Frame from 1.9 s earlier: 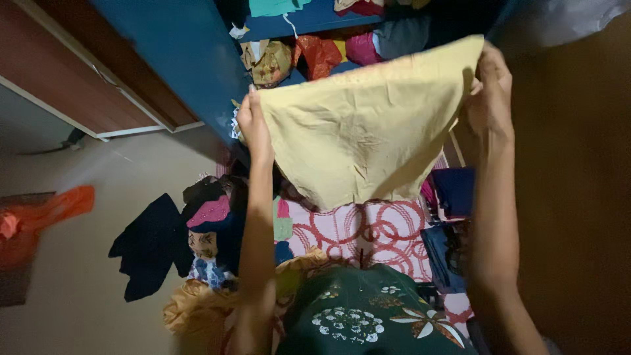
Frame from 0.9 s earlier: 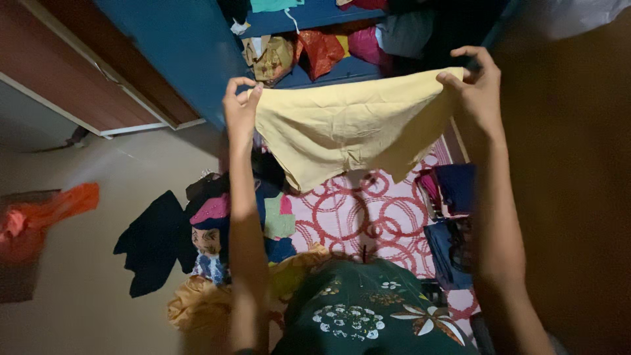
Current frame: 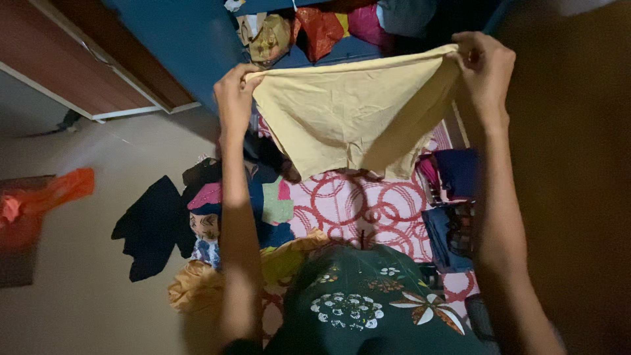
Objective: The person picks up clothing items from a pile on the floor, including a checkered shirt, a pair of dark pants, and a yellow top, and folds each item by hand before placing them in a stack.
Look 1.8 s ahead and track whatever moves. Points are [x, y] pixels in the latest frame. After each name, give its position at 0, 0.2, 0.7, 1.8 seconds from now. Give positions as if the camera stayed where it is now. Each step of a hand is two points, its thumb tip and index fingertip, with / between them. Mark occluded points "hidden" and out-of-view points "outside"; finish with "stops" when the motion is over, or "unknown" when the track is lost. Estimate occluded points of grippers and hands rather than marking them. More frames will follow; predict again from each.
pale yellow garment: [353, 113] [354, 113] [351, 109] [349, 128]
left hand: [259, 77]/[254, 69] [259, 78]/[258, 75] [249, 71]/[251, 68] [344, 64]/[326, 27]
right hand: [451, 55]/[456, 41] [453, 58]/[454, 50] [453, 53]/[458, 43] [355, 54]/[350, 46]

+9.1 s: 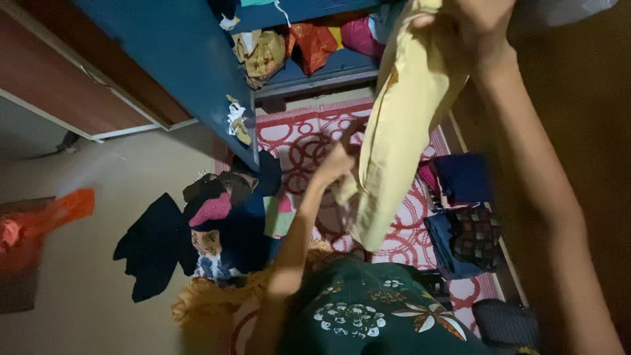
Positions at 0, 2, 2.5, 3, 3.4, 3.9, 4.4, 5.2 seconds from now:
pale yellow garment: [406, 118] [405, 98] [397, 103] [403, 133] [382, 183] [347, 143] [359, 156] [365, 141]
left hand: [366, 156]/[361, 127] [377, 157]/[370, 163] [373, 152]/[377, 149] [364, 195]/[378, 200] [339, 171]/[352, 162] [327, 141]/[333, 129] [339, 131]/[343, 123] [343, 137]/[337, 115]

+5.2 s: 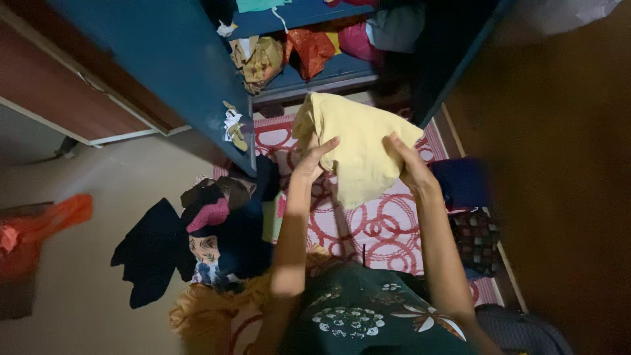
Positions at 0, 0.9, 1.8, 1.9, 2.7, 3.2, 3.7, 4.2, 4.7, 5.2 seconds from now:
pale yellow garment: [360, 143] [345, 152] [342, 134] [323, 146] [347, 147] [344, 131] [348, 153] [349, 164] [351, 159] [357, 152]
left hand: [338, 139]/[332, 117] [352, 144]/[356, 136] [314, 160]/[327, 158] [324, 169]/[338, 168] [333, 160]/[352, 161] [315, 139]/[336, 134] [315, 152]/[338, 145] [316, 157]/[341, 150] [312, 156]/[340, 148] [308, 150]/[339, 144]
right hand: [394, 134]/[384, 129] [368, 159]/[381, 111] [343, 100]/[335, 83] [347, 95]/[340, 75] [379, 95]/[375, 92] [387, 101]/[385, 94] [385, 117]/[384, 112] [349, 142]/[352, 120] [316, 151]/[310, 146] [398, 133]/[403, 117]

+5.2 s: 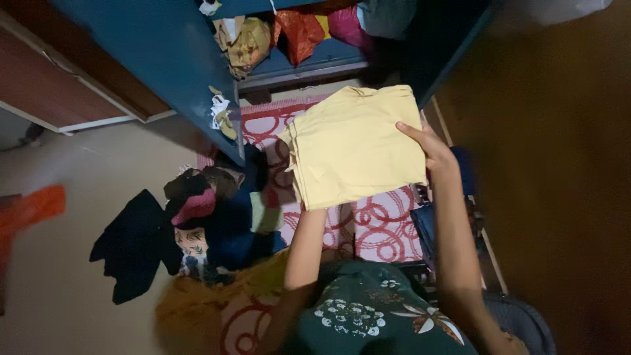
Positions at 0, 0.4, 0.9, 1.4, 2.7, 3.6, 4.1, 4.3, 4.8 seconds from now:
pale yellow garment: [355, 146] [357, 133] [346, 127] [344, 126] [348, 164] [351, 169] [342, 142] [324, 116] [343, 119]
left hand: [304, 143]/[336, 136] [291, 133]/[325, 125] [302, 130]/[317, 120] [314, 126]/[331, 126] [335, 131]/[341, 129] [336, 134]/[340, 126] [305, 125]/[326, 117] [278, 131]/[298, 111] [280, 136]/[290, 113]
right hand: [399, 127]/[403, 109] [400, 110]/[401, 98] [361, 133]/[372, 95] [336, 147]/[334, 131] [350, 125]/[351, 107] [340, 121]/[348, 118] [365, 114]/[378, 91] [377, 118]/[389, 104] [379, 126]/[386, 110]

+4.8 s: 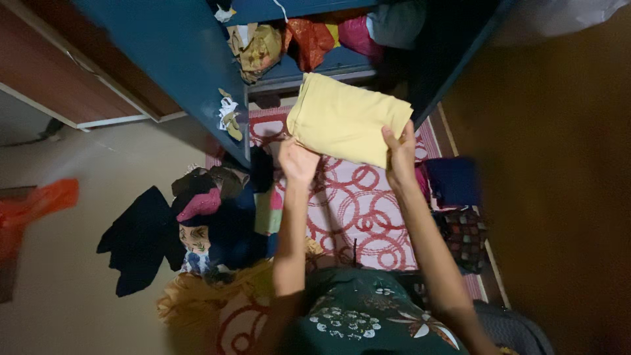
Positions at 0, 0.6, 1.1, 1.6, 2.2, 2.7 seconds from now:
pale yellow garment: [349, 120] [367, 142] [394, 164] [455, 178] [471, 178] [474, 173]
left hand: [287, 134]/[298, 113] [332, 130]/[330, 122] [367, 151]/[366, 140] [404, 167]/[400, 158] [458, 154]/[458, 137] [448, 190]/[461, 176]
right hand: [384, 128]/[391, 113] [405, 136]/[410, 123] [421, 197]/[412, 199] [510, 207]/[484, 197] [475, 193]/[480, 193] [458, 184]/[477, 175]

